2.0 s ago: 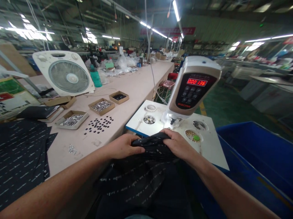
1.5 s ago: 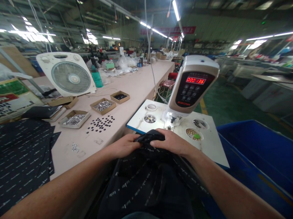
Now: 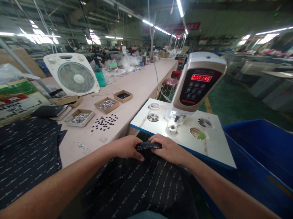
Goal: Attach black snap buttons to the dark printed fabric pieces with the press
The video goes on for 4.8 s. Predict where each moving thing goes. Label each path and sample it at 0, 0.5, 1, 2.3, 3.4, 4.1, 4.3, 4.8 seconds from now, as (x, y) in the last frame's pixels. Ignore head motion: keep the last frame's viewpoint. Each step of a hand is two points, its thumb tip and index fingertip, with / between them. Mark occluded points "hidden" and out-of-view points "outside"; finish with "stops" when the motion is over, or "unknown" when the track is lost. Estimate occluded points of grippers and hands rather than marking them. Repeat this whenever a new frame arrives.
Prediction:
dark printed fabric piece: (143, 182) (145, 182) (141, 185) (140, 157) (138, 165) (141, 184) (142, 195) (142, 200)
black snap button: hidden hidden hidden hidden (106, 127) (143, 170) (143, 177) (143, 185)
left hand: (143, 159)/(138, 156) (139, 167)/(138, 162) (139, 163)/(137, 165) (133, 165)/(130, 166) (135, 171)/(134, 168) (135, 176)/(140, 175) (134, 182)/(140, 182) (137, 188)/(143, 187)
right hand: (154, 149)/(152, 149) (147, 155)/(149, 155) (144, 156)/(148, 159) (118, 142)/(118, 138) (104, 127)/(104, 129) (145, 174)/(143, 165) (145, 180)/(142, 171) (147, 187)/(141, 175)

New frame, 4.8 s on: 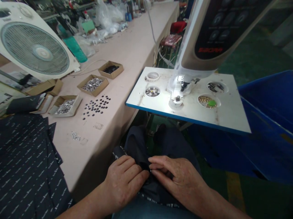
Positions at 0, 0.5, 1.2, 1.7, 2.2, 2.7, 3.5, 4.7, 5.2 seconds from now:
dark printed fabric piece: (152, 189) (150, 185) (149, 177) (152, 169) (151, 170) (153, 171) (153, 172) (154, 171) (153, 169)
left hand: (144, 179)/(150, 174) (140, 177)/(149, 172) (145, 174)/(142, 178) (149, 175)/(145, 175) (150, 173)/(143, 173) (149, 175)/(143, 174) (147, 176)/(141, 175) (151, 169)/(147, 172) (151, 166)/(150, 168)
right hand: (155, 171)/(147, 162) (156, 172)/(146, 166) (159, 180)/(144, 165) (158, 167)/(144, 156) (157, 167)/(144, 155) (158, 173)/(142, 156) (157, 169)/(146, 153) (160, 165)/(148, 149) (158, 162)/(149, 148)

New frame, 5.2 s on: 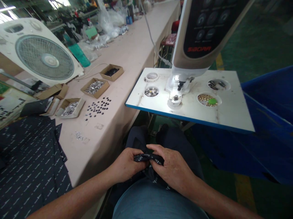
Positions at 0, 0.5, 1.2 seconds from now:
dark printed fabric piece: (149, 167) (151, 173) (155, 179)
right hand: (154, 160)/(145, 146) (154, 163)/(144, 150) (150, 163)/(144, 156)

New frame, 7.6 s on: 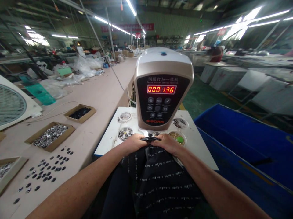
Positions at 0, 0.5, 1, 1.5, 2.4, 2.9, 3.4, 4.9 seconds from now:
dark printed fabric piece: (158, 173) (156, 168) (154, 167) (151, 171) (153, 170) (153, 172) (153, 171) hidden
left hand: (149, 144)/(148, 146) (150, 140)/(148, 142) (149, 140)/(146, 142) (146, 138)/(144, 137) (147, 139)/(150, 139) (147, 142)/(150, 140) (146, 142)/(149, 139) outside
right hand: (152, 143)/(154, 145) (152, 140)/(151, 141) (153, 137)/(152, 136) (153, 138)/(152, 135) (151, 143)/(150, 140) (154, 141)/(151, 140) (155, 142)/(151, 140) unknown

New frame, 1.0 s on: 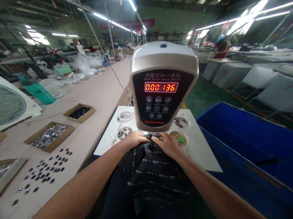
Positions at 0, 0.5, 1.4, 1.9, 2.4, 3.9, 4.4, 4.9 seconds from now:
left hand: (149, 140)/(146, 142) (146, 138)/(144, 137) (147, 140)/(150, 140) (147, 143)/(150, 140) (146, 143)/(149, 140) outside unknown
right hand: (153, 138)/(152, 136) (153, 138)/(152, 135) (152, 143)/(151, 141) (155, 142)/(151, 141) (155, 142)/(151, 141) unknown

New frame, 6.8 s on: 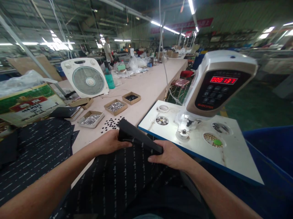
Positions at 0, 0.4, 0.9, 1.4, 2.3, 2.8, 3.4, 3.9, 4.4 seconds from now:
dark printed fabric piece: (126, 176) (140, 171) (128, 181) (131, 181) (139, 186) (138, 189) (131, 185) (131, 162) (140, 163)
left hand: (131, 145)/(132, 140) (133, 136)/(133, 139) (151, 161)/(157, 128) (142, 149)/(146, 150) (147, 168)/(145, 167) (144, 176)/(148, 169) (138, 169)/(142, 168) (134, 165)/(137, 161) (140, 175)/(137, 174)
right hand: (150, 159)/(150, 154) (151, 149)/(150, 151) (143, 154)/(142, 150) (152, 159)/(151, 157) (154, 166)/(155, 164) (149, 167)/(147, 165) (139, 155)/(144, 165) (126, 140)/(127, 139) (117, 128)/(118, 129)

